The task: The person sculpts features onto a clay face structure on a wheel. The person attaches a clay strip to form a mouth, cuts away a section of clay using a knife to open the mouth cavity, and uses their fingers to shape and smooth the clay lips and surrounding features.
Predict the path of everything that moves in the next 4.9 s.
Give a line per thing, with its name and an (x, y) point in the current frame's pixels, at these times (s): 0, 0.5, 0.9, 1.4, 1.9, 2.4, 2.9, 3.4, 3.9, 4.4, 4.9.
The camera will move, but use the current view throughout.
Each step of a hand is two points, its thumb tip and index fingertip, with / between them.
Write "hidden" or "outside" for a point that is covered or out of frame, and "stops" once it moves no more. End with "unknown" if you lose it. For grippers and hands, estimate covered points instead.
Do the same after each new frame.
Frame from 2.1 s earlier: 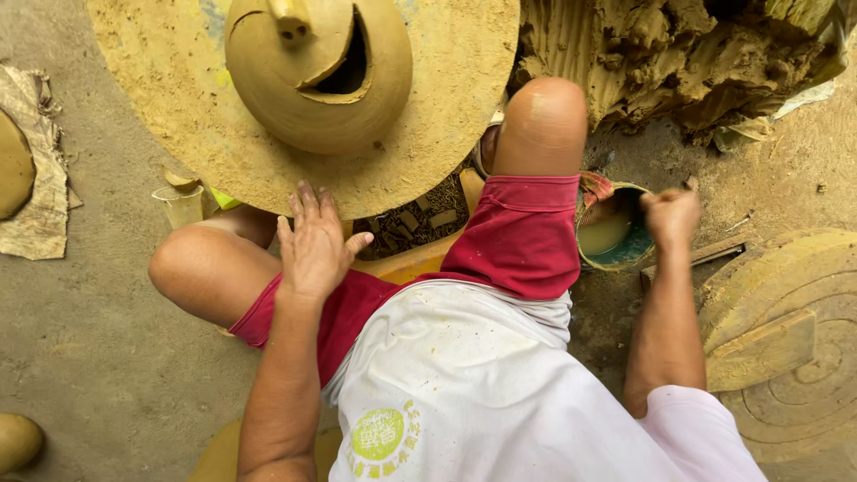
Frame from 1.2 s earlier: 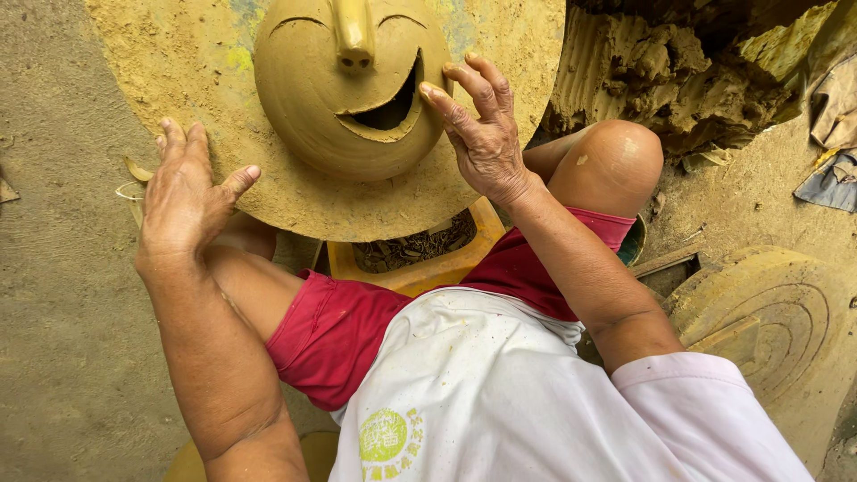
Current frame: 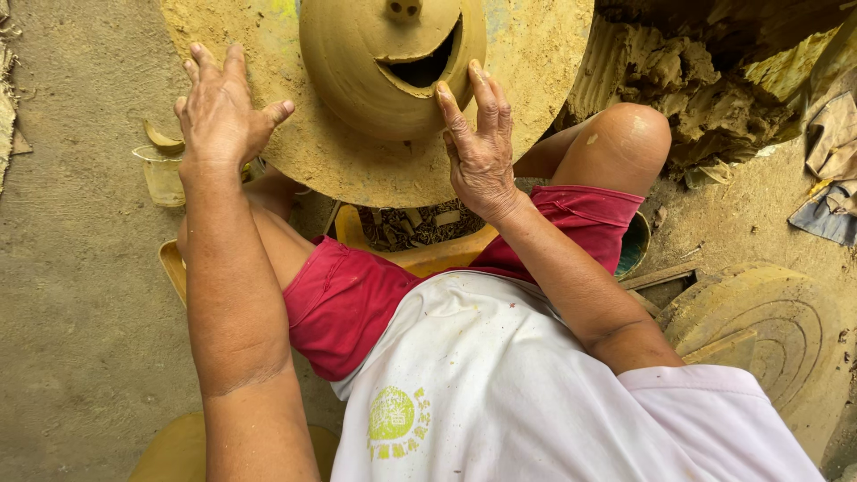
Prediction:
round clay-covered pottery wheel: (378, 67) (373, 56) (371, 54) (367, 52) (367, 47) (370, 35) (366, 39) (363, 42) stops
smiling clay head sculpture: (392, 58) (392, 48) (399, 44) (403, 41) (405, 37) (407, 29) (403, 34) stops
left hand: (290, 109)/(229, 45) (303, 114)/(249, 53) (283, 101)/(246, 98) (276, 95)/(242, 95) (281, 96)/(246, 91) (273, 95)/(213, 60) (281, 100)/(228, 60) (290, 103)/(237, 68) (294, 107)/(243, 74) (297, 109)/(248, 86) (309, 113)/(239, 43)
right hand: (455, 133)/(437, 91) (422, 138)/(421, 89) (419, 136)/(423, 81) (414, 131)/(415, 76) (402, 121)/(400, 65) (481, 38)/(485, 8) (460, 44)/outside (426, 83)/(452, 20) (387, 104)/(433, 35) (370, 116)/(422, 41) (350, 130)/(377, 49)

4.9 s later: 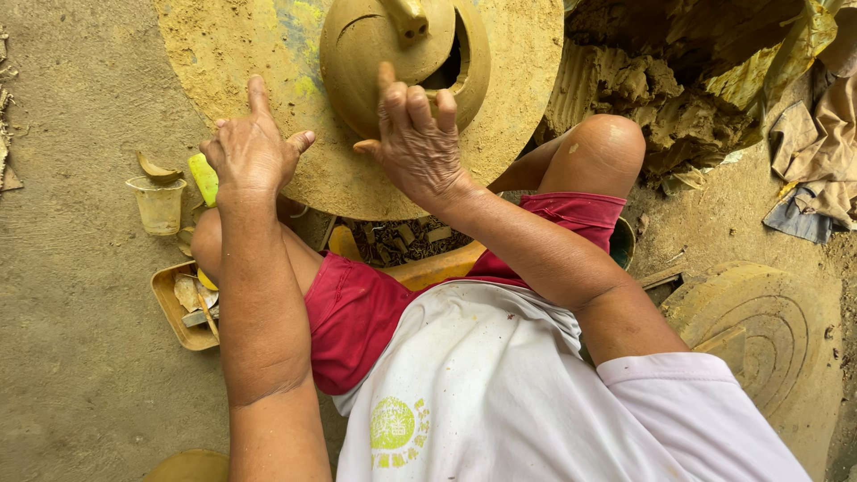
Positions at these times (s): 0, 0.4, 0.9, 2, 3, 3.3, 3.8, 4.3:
smiling clay head sculpture: (404, 64) (401, 65) (394, 66) (393, 73) (395, 77) (391, 76) (397, 77) (399, 76)
left hand: (314, 137)/(247, 76) (314, 133)/(247, 68) (308, 135)/(237, 69) (298, 126)/(233, 62) (304, 127)/(240, 64) (308, 129)/(249, 70) (305, 136)/(248, 82) (293, 136)/(236, 95)
right hand: (355, 150)/(380, 75) (417, 96)/(457, 58) (403, 68)/(471, 6) (498, 54)/(500, 31) (469, 129)/(450, 87) (444, 125)/(435, 82) (453, 97)/(452, 43) (431, 120)/(446, 65)

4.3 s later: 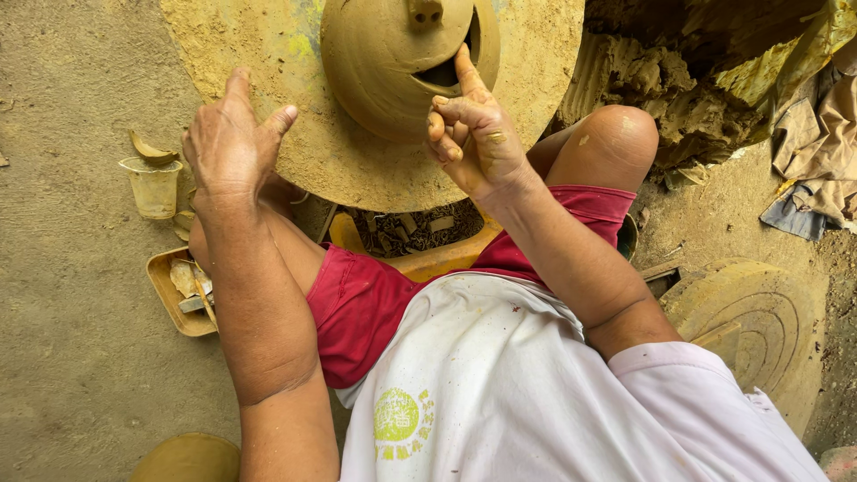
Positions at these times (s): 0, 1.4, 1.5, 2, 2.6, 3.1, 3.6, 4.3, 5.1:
smiling clay head sculpture: (410, 59) (411, 64) (409, 65) (401, 65) (389, 63) (380, 63) (380, 63) (376, 64) (389, 61)
left hand: (296, 118)/(237, 73) (304, 116)/(252, 70) (306, 116)/(251, 67) (304, 113)/(248, 52) (298, 114)/(242, 52) (298, 115)/(244, 53) (300, 117)/(246, 56) (306, 122)/(256, 60) (318, 133)/(282, 124)
right hand: (442, 107)/(459, 49) (489, 65)/(460, 55) (479, 68)/(462, 60) (437, 80)/(441, 60) (416, 71)/(421, 48) (420, 72)/(417, 41) (471, 86)/(464, 66) (415, 94)/(413, 54) (423, 95)/(444, 65)

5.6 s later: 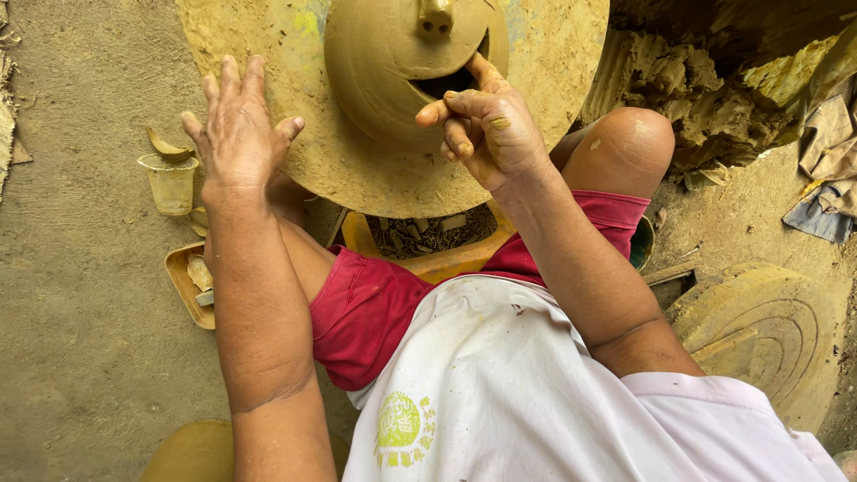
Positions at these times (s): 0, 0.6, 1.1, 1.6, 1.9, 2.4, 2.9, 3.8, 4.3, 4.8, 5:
smiling clay head sculpture: (416, 63) (429, 57) (435, 54) (433, 57) (436, 53) (435, 51) (436, 52) (433, 57) stops
left hand: (302, 124)/(252, 55) (319, 130)/(277, 83) (297, 113)/(249, 65) (304, 117)/(256, 77) (307, 116)/(261, 77) (305, 114)/(259, 73) (304, 114)/(260, 74) (305, 118)/(261, 78) (305, 118)/(258, 75) stops
right hand: (455, 94)/(449, 44) (448, 108)/(458, 46) (464, 91)/(456, 41) (470, 87)/(482, 25) (459, 109)/(478, 50) (484, 86)/(464, 50) (490, 78)/(468, 41) (482, 66)/(479, 72) (480, 67)/(477, 74) (485, 46)/(479, 64) (505, 38)/(495, 41)

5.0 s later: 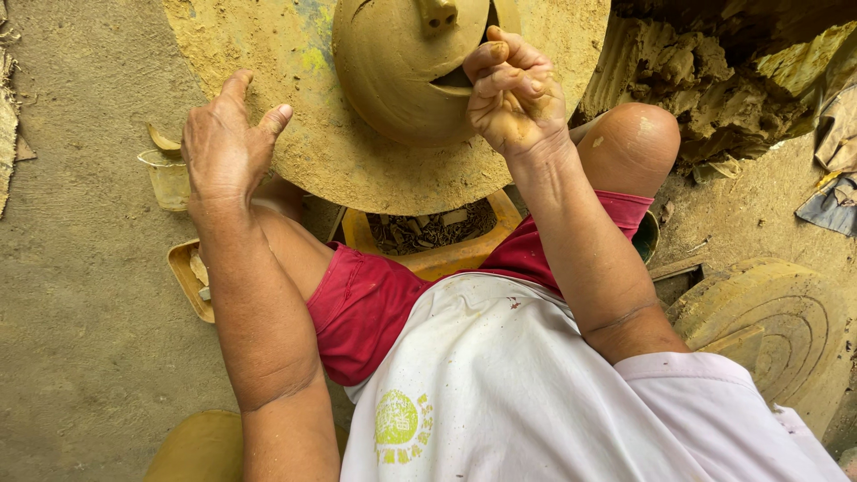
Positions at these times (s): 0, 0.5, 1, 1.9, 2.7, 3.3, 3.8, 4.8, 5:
smiling clay head sculpture: (427, 60) (422, 58) (418, 62) (400, 58) (387, 56) (393, 66) (401, 66) (419, 56) (425, 54)
left hand: (292, 119)/(244, 79) (310, 121)/(257, 63) (285, 112)/(235, 60) (297, 115)/(246, 63) (297, 115)/(223, 47) (303, 123)/(241, 69) (281, 101)/(242, 81) (287, 100)/(230, 47) (287, 98)/(231, 45)
right hand: (500, 36)/(489, 39) (542, 103)/(548, 108) (513, 88)/(496, 60) (474, 90)/(474, 45) (467, 103)/(486, 50) (399, 124)/(433, 47) (377, 133)/(403, 49) (476, 87)/(484, 23) (470, 89)/(474, 34)

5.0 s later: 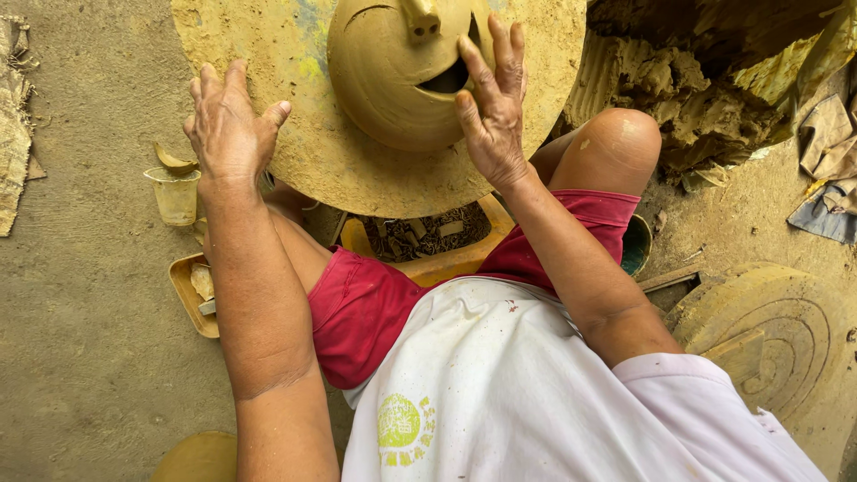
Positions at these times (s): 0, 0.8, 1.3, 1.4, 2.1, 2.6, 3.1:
round clay-covered pottery wheel: (379, 74) (373, 76) (371, 72) (370, 73) (379, 60) stops
smiling clay head sculpture: (414, 64) (421, 65) (427, 61) (427, 61) (436, 47) (414, 52) (410, 58)
left hand: (287, 110)/(235, 63) (294, 109)/(242, 58) (298, 109)/(247, 59) (303, 112)/(253, 64) (331, 129)/(279, 76) (291, 106)/(220, 59) (316, 128)/(269, 86)
right hand: (456, 95)/(458, 45) (404, 143)/(416, 85) (431, 135)/(478, 76) (426, 135)/(474, 79) (401, 134)/(423, 73) (488, 71)/(496, 27) (457, 126)/(467, 78)

